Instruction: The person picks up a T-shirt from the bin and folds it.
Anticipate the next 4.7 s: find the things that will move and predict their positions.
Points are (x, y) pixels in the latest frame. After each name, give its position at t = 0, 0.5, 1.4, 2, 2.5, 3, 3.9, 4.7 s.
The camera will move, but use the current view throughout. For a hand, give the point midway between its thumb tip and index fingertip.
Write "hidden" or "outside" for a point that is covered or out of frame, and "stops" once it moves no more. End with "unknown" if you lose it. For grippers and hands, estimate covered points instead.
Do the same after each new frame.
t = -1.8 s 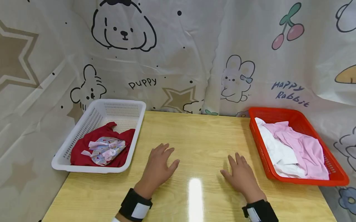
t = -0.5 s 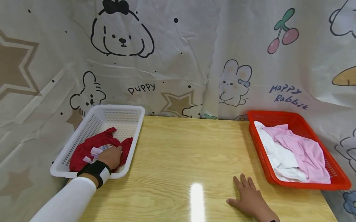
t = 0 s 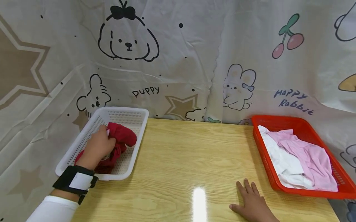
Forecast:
dark red T-shirt: (116, 146) (163, 131) (185, 178) (184, 180) (187, 181) (183, 187) (182, 183) (182, 187)
left hand: (110, 133) (155, 125) (211, 195) (163, 172) (153, 178) (159, 165) (161, 165) (168, 189)
right hand: (227, 191) (227, 190) (228, 190) (223, 174) (248, 169) (239, 168) unknown

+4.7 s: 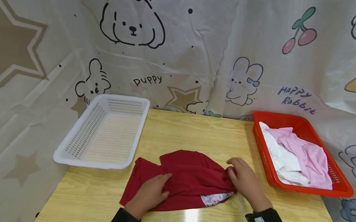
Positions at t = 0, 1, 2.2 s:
dark red T-shirt: (185, 180) (183, 178) (193, 173)
left hand: (167, 180) (158, 186) (158, 171)

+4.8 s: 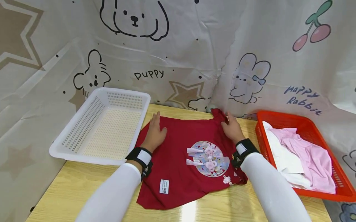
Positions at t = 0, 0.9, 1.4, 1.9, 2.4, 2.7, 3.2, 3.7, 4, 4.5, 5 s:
dark red T-shirt: (188, 159) (193, 149) (195, 142) (195, 139) (196, 141) (196, 135) (195, 130) (194, 130) (195, 130) (198, 145) (197, 152)
left hand: (161, 120) (164, 150) (165, 169) (158, 149) (161, 155) (156, 154) (157, 147) (157, 148) (159, 146) (153, 161) (159, 169)
right hand: (221, 117) (231, 147) (229, 159) (235, 151) unknown

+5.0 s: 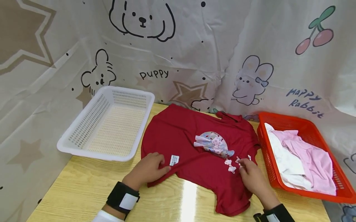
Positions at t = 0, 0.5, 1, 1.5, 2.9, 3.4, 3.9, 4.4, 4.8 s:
dark red T-shirt: (200, 150) (200, 148) (201, 146) (201, 151) (201, 150) (202, 146) (201, 147) (200, 155) (199, 158)
left hand: (162, 167) (167, 151) (165, 149) (166, 168) (155, 154) (158, 133) (167, 154) (163, 165) (164, 164)
right hand: (232, 164) (230, 159) (232, 158) (226, 178) (248, 160) (237, 132) (227, 162) (228, 174) (232, 169)

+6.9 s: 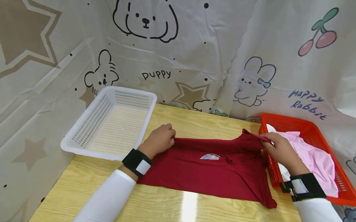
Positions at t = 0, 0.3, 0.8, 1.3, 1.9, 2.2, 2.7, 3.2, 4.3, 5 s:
dark red T-shirt: (205, 166) (204, 172) (202, 172) (202, 168) (210, 168) (211, 171) (209, 163) (210, 155) (211, 150) (210, 150)
left hand: (169, 138) (167, 156) (164, 166) (170, 167) (191, 186) (202, 180) (202, 166) (200, 155) (195, 149) (193, 170)
right hand: (252, 139) (253, 171) (242, 185) (232, 172) (220, 148) (205, 148) (206, 143) (202, 183) (219, 149) (213, 168)

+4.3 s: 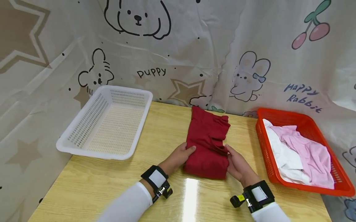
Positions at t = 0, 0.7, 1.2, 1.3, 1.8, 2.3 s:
dark red T-shirt: (207, 147) (207, 147) (205, 148) (204, 148) (207, 160) (208, 158)
left hand: (192, 146) (190, 167) (184, 174) (184, 174) (190, 139) (193, 146)
right hand: (216, 145) (210, 164) (212, 178) (215, 175) (221, 144) unknown

